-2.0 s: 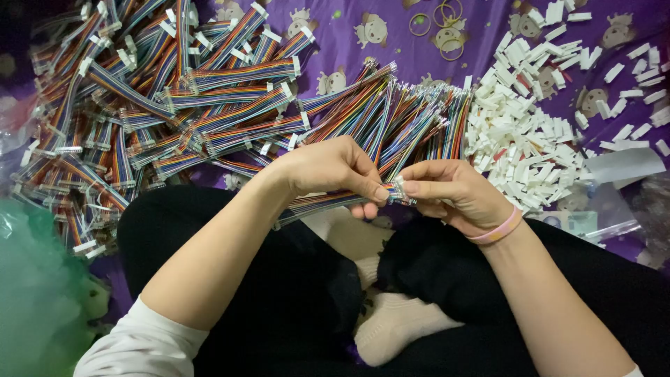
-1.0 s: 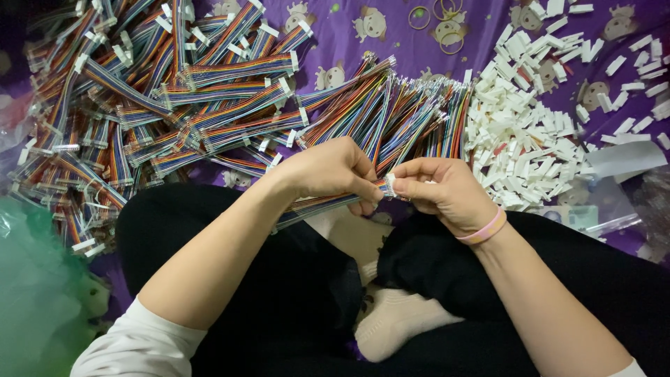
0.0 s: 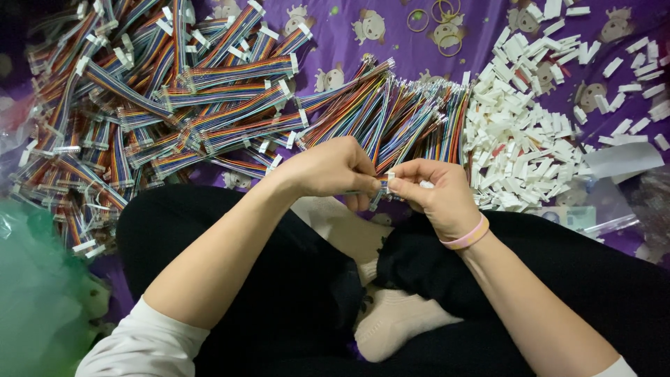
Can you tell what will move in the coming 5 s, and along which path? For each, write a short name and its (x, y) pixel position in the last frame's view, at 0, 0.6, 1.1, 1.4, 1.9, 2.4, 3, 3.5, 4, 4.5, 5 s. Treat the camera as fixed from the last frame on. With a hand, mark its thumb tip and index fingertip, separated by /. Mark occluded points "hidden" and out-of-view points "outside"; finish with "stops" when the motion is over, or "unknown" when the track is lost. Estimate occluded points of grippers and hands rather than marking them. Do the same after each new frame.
rainbow ribbon cable: (368, 185) (376, 172) (247, 103) stops
rainbow ribbon cable: hidden hidden (399, 155) (404, 156) (408, 210) (431, 112) (409, 116) (382, 126) (369, 199) (368, 206) (369, 206)
white plastic connector: (390, 182) (392, 173) (269, 59) stops
left hand: (377, 188)/(376, 199) (383, 179)/(374, 187) (369, 130)/(357, 151) (397, 169)/(391, 185) (382, 134)/(387, 146) (409, 161)/(422, 164) (409, 157)/(411, 164) (400, 131)/(402, 142) (413, 171)/(407, 178) (407, 181)/(399, 185) (412, 177)/(409, 180)
right hand: (388, 182)/(391, 174) (390, 171)/(391, 164) (380, 205)/(366, 198) (383, 221)/(382, 198) (428, 267)/(437, 278) (409, 172)/(408, 180) (393, 176)/(400, 183) (388, 178)/(393, 185) (418, 133)/(401, 156) (408, 144)/(395, 161) (410, 144)/(402, 160)

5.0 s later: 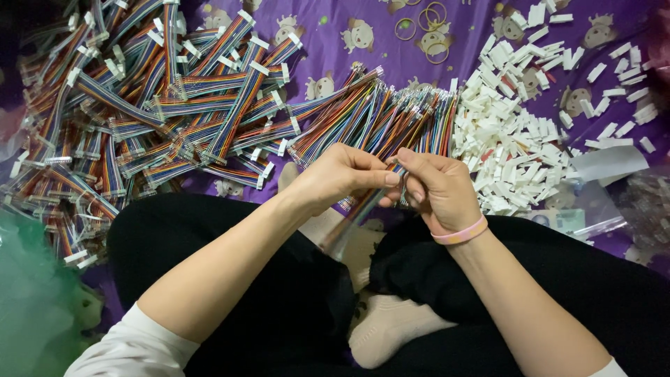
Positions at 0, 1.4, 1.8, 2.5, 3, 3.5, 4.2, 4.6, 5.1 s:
rainbow ribbon cable: (360, 210) (325, 209) (325, 209) (324, 210) (322, 211) stops
white plastic connector: hidden (391, 192) (389, 196) (388, 199) (386, 200) (387, 202) (379, 200) stops
left hand: (401, 181)/(399, 184) (376, 204)/(376, 204) (375, 212)/(372, 210) (372, 209)/(371, 208) (372, 213)/(368, 213) (371, 216)/(370, 215) (368, 211)/(361, 213) stops
right hand: (399, 149)/(392, 164) (395, 193)/(385, 186) (390, 199)/(383, 188) (390, 203)/(381, 192) (388, 202)/(379, 191) (388, 204)/(379, 193) (382, 202)/(375, 190) stops

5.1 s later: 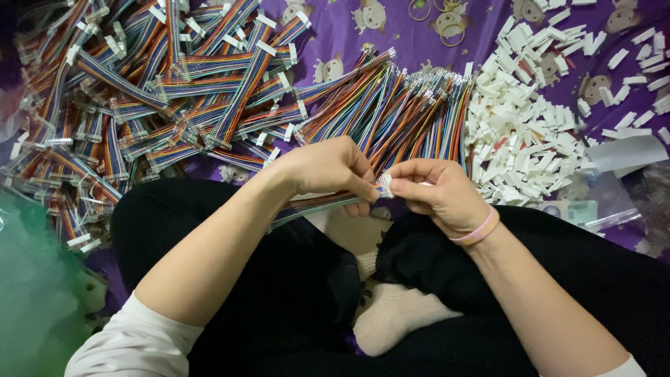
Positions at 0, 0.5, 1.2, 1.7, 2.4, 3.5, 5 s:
rainbow ribbon cable: (327, 201) (329, 197) (369, 181) (378, 168) (377, 165) (209, 91) (209, 91)
rainbow ribbon cable: hidden hidden hidden hidden hidden (394, 155) (370, 114)
white plastic connector: (386, 185) (387, 180) (387, 179) (393, 168) (393, 167) (256, 67) (256, 67)
left hand: (378, 197)/(373, 202) (382, 190)/(379, 196) (375, 181)/(376, 192) (379, 167)/(379, 178) (385, 173)/(375, 179) (379, 138)/(371, 160) (380, 105)/(392, 111)
right hand: (387, 188)/(385, 177) (386, 179)/(387, 171) (384, 178)/(385, 170) (391, 166)/(392, 160) (392, 165)/(390, 159) (393, 189)/(398, 198) (389, 171)/(391, 175)

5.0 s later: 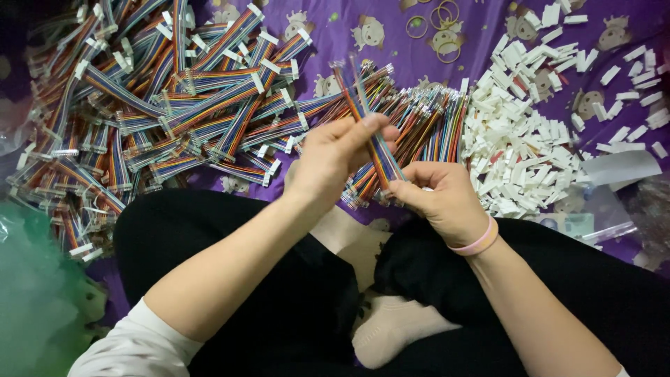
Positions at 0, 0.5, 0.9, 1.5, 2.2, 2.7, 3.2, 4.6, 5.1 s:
rainbow ribbon cable: (368, 128) (358, 147) (373, 207) (368, 210) (369, 216) (366, 209) (364, 208) (362, 214) (362, 200)
left hand: (378, 119)/(390, 125) (349, 89)/(360, 89) (408, 179)/(407, 182) (406, 181)/(401, 185) (399, 184)/(391, 189) (405, 181)/(391, 187) (406, 180)/(393, 188) (406, 185)/(402, 190) (411, 175)/(414, 175)
right hand: (387, 183)/(389, 187) (383, 208)/(377, 212) (418, 157)/(406, 159) (409, 162)/(404, 161) (408, 153)/(408, 174) (416, 156)/(408, 168) (417, 159)/(404, 159) (411, 155)/(405, 170) (419, 151)/(414, 175)

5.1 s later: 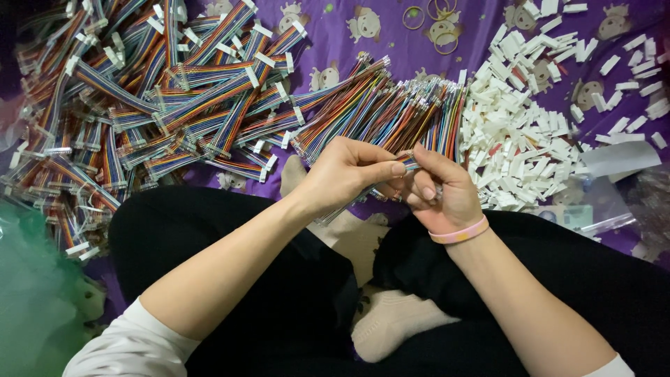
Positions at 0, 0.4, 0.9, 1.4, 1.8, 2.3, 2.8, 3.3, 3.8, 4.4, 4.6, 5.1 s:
rainbow ribbon cable: (359, 195) (349, 191) (356, 183) (356, 179) (353, 177) (355, 180) (336, 186) (335, 187) (331, 188) (332, 192) (331, 192) (372, 170)
white plastic connector: (438, 192) (429, 185) (416, 175) (405, 164) (404, 158) (406, 166) (402, 170) (400, 172) (395, 172) (389, 177) (392, 173) (392, 167)
left hand: (408, 169)/(411, 168) (396, 167)/(399, 167) (402, 164)/(406, 160) (403, 159)/(408, 157) (399, 156)/(406, 151) (398, 168)/(402, 168) (387, 182)/(385, 182) (385, 185)/(383, 185) (386, 185)/(380, 185) (383, 186)/(378, 191) (386, 182)/(383, 191) (383, 175)/(382, 186)
right hand: (416, 144)/(411, 169) (422, 136)/(398, 145) (411, 158)/(409, 136) (412, 153)/(403, 152) (407, 160)/(399, 157) (407, 169)/(394, 159) (411, 173)/(397, 161) (409, 173)/(395, 162) (403, 177)/(396, 163) (387, 180)/(388, 170) (394, 174)/(393, 164) (390, 171)/(393, 162)

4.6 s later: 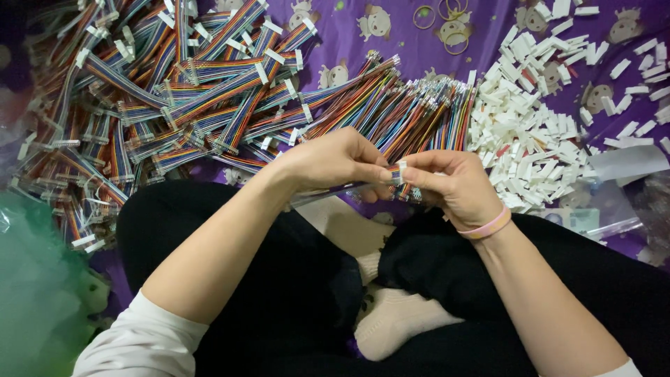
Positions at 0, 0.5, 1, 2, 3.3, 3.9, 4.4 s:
rainbow ribbon cable: (340, 190) (381, 168) (381, 166) (300, 110) (200, 59) stops
rainbow ribbon cable: hidden hidden hidden hidden (406, 112) (393, 110) (371, 126)
white plastic connector: (401, 172) (400, 166) (399, 168) (349, 93) (244, 34) stops
left hand: (394, 181)/(391, 190) (391, 174)/(389, 185) (387, 169)/(378, 183) (334, 110)/(331, 115) (403, 149)/(404, 168) (403, 147)/(405, 153) (371, 84)/(382, 94)
right hand: (401, 173)/(401, 163) (397, 170)/(400, 161) (394, 168)/(397, 159) (412, 148)/(406, 142) (396, 180)/(390, 179) (399, 176)/(405, 183) (386, 186)/(387, 191)

